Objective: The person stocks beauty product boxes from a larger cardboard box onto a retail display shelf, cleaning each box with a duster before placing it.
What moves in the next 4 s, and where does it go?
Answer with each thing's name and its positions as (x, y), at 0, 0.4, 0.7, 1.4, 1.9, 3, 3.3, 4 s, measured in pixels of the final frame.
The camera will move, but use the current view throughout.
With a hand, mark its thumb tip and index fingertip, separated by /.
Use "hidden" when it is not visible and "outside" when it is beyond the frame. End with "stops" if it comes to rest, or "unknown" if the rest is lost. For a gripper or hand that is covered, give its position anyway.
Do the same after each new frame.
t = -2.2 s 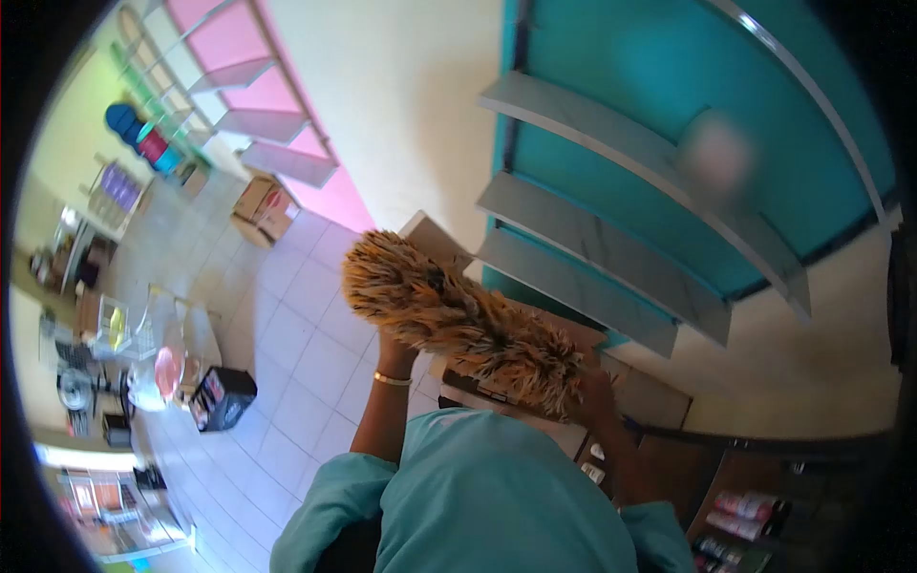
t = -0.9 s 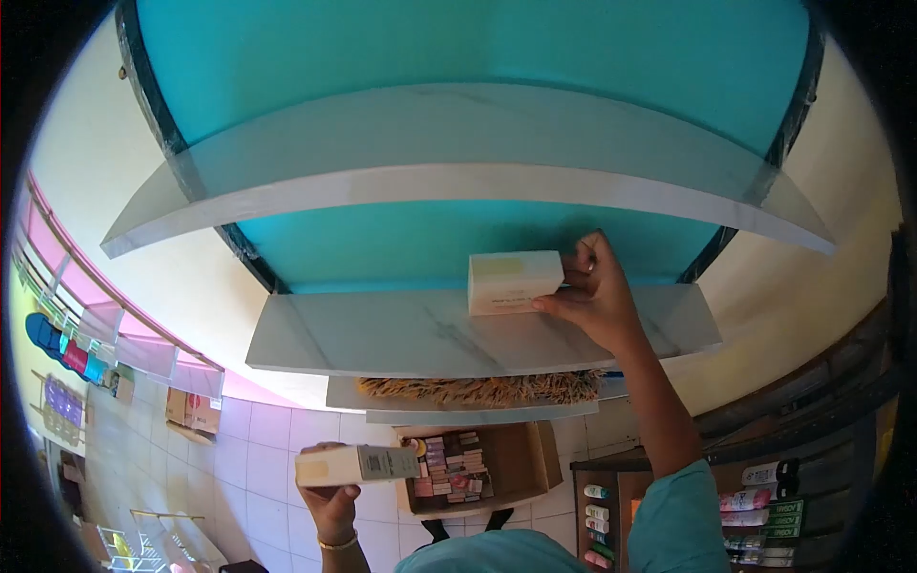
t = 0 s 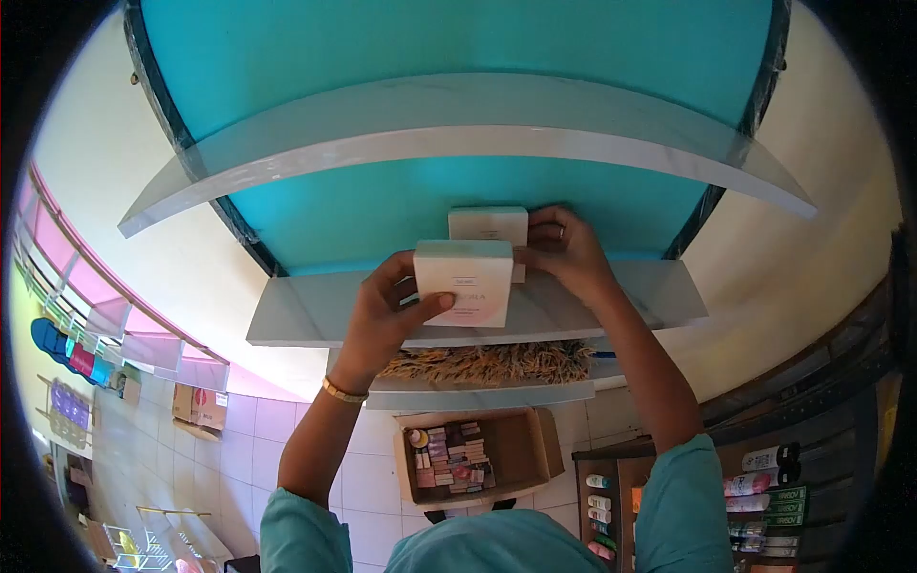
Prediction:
white and pink product box: (463, 284) (492, 274) (489, 270) (488, 268) (490, 267) (489, 269) (489, 268) (488, 285)
left hand: (452, 300)/(441, 266) (483, 292)/(454, 258) (478, 283)/(440, 258) (455, 270)/(441, 258) (450, 274)/(427, 246) (442, 263)/(454, 236) (449, 268)/(455, 239) (361, 431)/(369, 425)
right hand: (516, 255)/(525, 227) (522, 242)/(524, 223) (532, 256)/(536, 236) (524, 280)/(535, 241) (527, 272)/(541, 229) (520, 262)/(523, 236) (515, 264)/(528, 246) (641, 377)/(655, 342)

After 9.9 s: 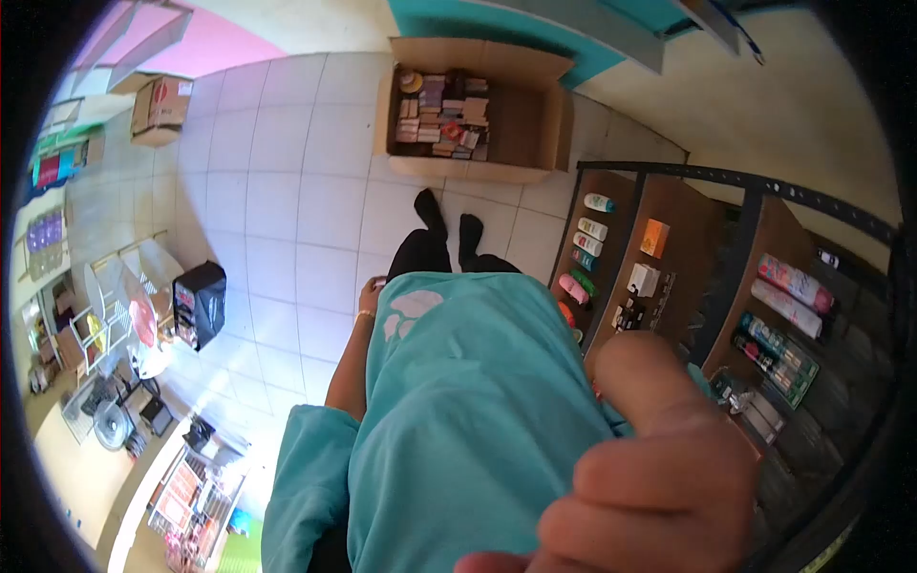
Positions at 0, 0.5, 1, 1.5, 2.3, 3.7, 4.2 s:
left hand: (383, 284)/(387, 275) (403, 269)/(391, 257) (430, 268)/(404, 248) (435, 264)/(421, 240) (436, 246)/(423, 229) (449, 227)/(444, 244) (445, 226)/(440, 203)
right hand: (456, 572)/(526, 541) (424, 235)/(423, 222) (456, 252)/(465, 232) (463, 247)/(461, 232) (460, 236)/(459, 225) (479, 213)/(484, 213) (449, 143)/(455, 145)

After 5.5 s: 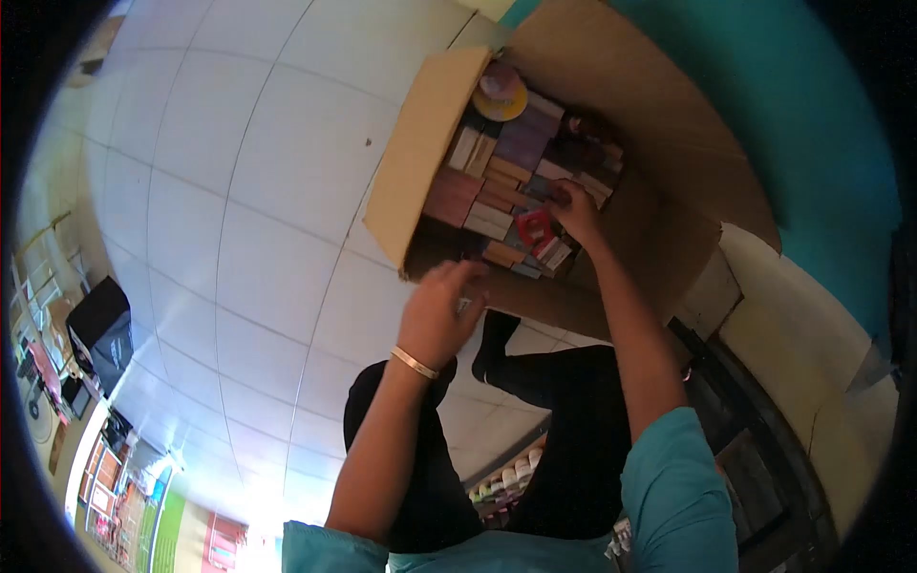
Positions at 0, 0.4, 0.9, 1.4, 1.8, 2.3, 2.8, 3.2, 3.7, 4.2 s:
purple cartoon product box: (519, 148) (519, 148) (519, 148) (513, 149) (517, 144) (561, 130) (539, 202) (460, 129) (409, 353) hidden
left hand: (480, 297)/(481, 274) (473, 203)/(489, 173) (465, 223)/(472, 180) (472, 215)/(471, 173) (467, 201)/(470, 165) (473, 180)/(475, 143) (527, 213)/(527, 165) (449, 172)/(456, 130) (368, 408)/(401, 337) unknown
right hand: (549, 200)/(550, 182) (534, 162)/(538, 127) (530, 197)/(535, 170) (519, 165)/(543, 120) (520, 171)/(546, 117) (563, 156)/(584, 132) (577, 209)/(563, 176) (629, 133)/(629, 70) (734, 459)/(769, 378) unknown

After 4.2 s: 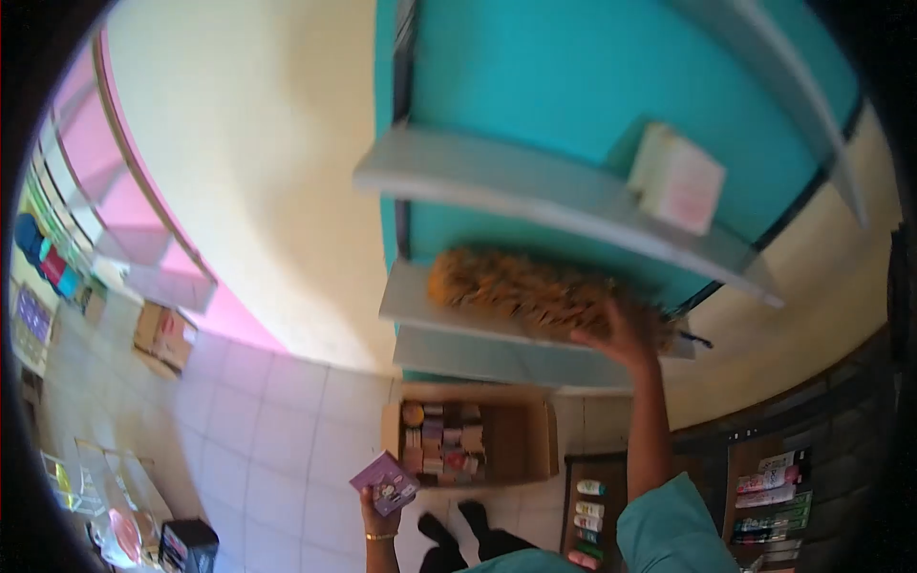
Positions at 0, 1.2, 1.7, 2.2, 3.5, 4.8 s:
brown fluffy duster: (552, 294) (508, 440) (475, 470) (543, 438) (487, 451) (482, 515)
purple cartoon product box: (385, 483) (366, 489) (354, 542) (380, 531) (340, 503) (358, 557)
left hand: (362, 490)/(385, 469) (312, 557)/(318, 499) outside/(335, 558) outside/(340, 559) (289, 555)/(319, 520) outside/(335, 557)
right hand: (580, 334)/(599, 288) (563, 538)/(564, 506) (560, 540)/(557, 517) (586, 553)/(589, 524) (531, 565)/(530, 535) (607, 547)/(599, 532)

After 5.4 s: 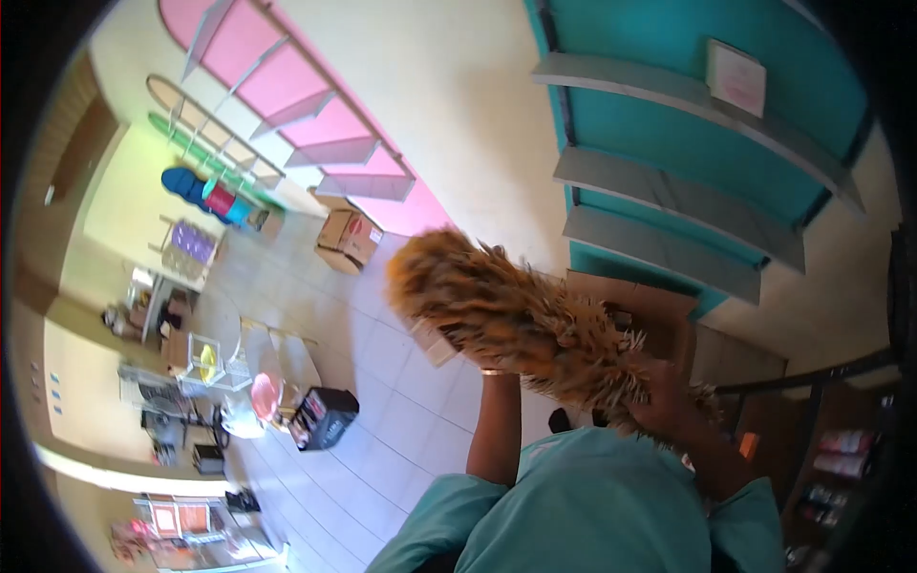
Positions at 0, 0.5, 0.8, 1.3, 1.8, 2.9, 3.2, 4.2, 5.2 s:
brown fluffy duster: (530, 327) (639, 270) (725, 199) (799, 199) stops
purple cartoon product box: (433, 338) (478, 280) (532, 283) (746, 185) (831, 124) (844, 153) stops
left hand: (440, 316)/(449, 284) (465, 294)/(485, 259) (497, 284)/(514, 253) (740, 186)/(724, 158) (823, 119)/(802, 90) (832, 151)/(819, 132) (824, 145)/(820, 127) stops
right hand: (627, 388)/(621, 352) (687, 336)/(684, 298) (742, 243)/(738, 212) (766, 227)/(773, 192) (845, 144)/(848, 129) (855, 174)/(859, 154) (849, 179)/(851, 161) stops

